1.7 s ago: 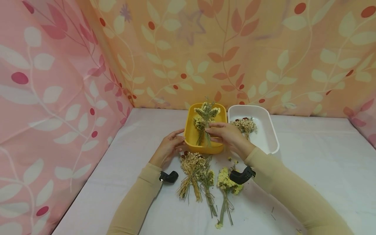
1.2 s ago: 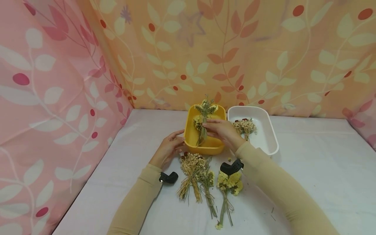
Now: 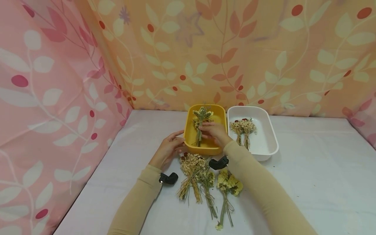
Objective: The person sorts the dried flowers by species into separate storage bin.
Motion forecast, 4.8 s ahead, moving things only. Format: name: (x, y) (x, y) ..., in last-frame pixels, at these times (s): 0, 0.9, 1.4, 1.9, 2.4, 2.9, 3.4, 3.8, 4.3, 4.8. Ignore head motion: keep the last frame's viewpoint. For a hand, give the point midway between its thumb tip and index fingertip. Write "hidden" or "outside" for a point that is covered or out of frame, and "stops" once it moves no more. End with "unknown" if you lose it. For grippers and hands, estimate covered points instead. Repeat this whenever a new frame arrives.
right hand: (200, 125) (199, 129) (199, 129) (199, 130) (199, 132) (204, 131) (216, 142) (225, 155) (232, 171) (236, 187)

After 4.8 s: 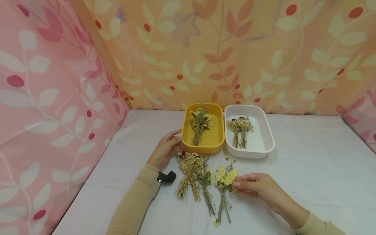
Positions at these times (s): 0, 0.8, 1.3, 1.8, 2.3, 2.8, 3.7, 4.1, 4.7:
bright yellow dried flower bunch: (224, 186) (224, 186) (224, 186) (222, 185) (220, 183) (220, 182) (224, 174) (226, 162) (223, 136)
right hand: (233, 185) (230, 202) (226, 203) (218, 200) (216, 196) (217, 191) (221, 186) (223, 173) (219, 144)

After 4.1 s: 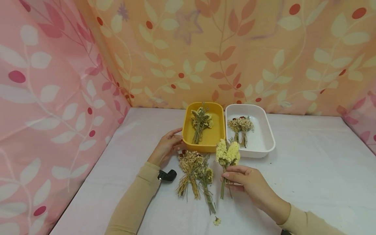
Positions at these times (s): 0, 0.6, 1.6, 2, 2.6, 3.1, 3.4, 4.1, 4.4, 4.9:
bright yellow dried flower bunch: (227, 161) (224, 135) (211, 114) (208, 115) (208, 118) (208, 120) (208, 120) (208, 120) (209, 121) (211, 123)
right hand: (223, 172) (220, 144) (207, 121) (203, 121) (202, 123) (201, 124) stops

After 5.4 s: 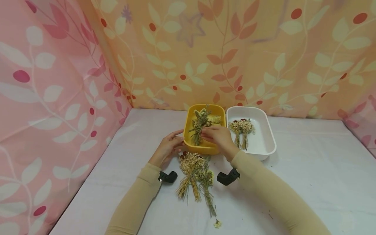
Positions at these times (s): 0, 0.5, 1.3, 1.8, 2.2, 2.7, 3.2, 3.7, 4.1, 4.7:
right hand: (203, 129) (206, 140) (212, 158) (213, 172) (214, 183) (213, 190) (210, 195) (206, 194) (205, 191) (206, 194)

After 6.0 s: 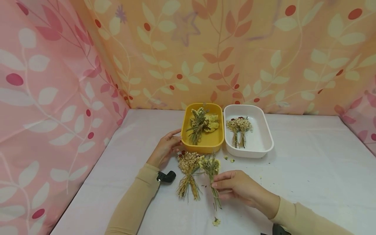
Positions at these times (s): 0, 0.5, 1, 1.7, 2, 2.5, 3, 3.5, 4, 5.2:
green and pale yellow dried flower bunch: (212, 176) (211, 159) (212, 141) (205, 127) (204, 123) (202, 121) (199, 122) (198, 124) stops
right hand: (211, 184) (209, 166) (212, 149) (206, 133) (204, 127) (203, 125) (198, 127) (197, 129) (198, 130) (201, 128)

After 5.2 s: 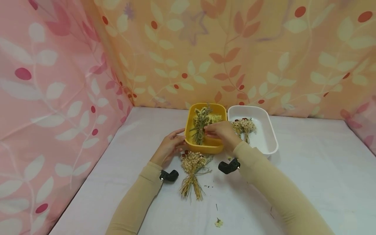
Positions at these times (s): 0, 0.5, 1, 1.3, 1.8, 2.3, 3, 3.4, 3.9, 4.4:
right hand: (205, 128) (208, 134) (205, 150) (204, 156) (201, 166) (199, 173) (196, 173) stops

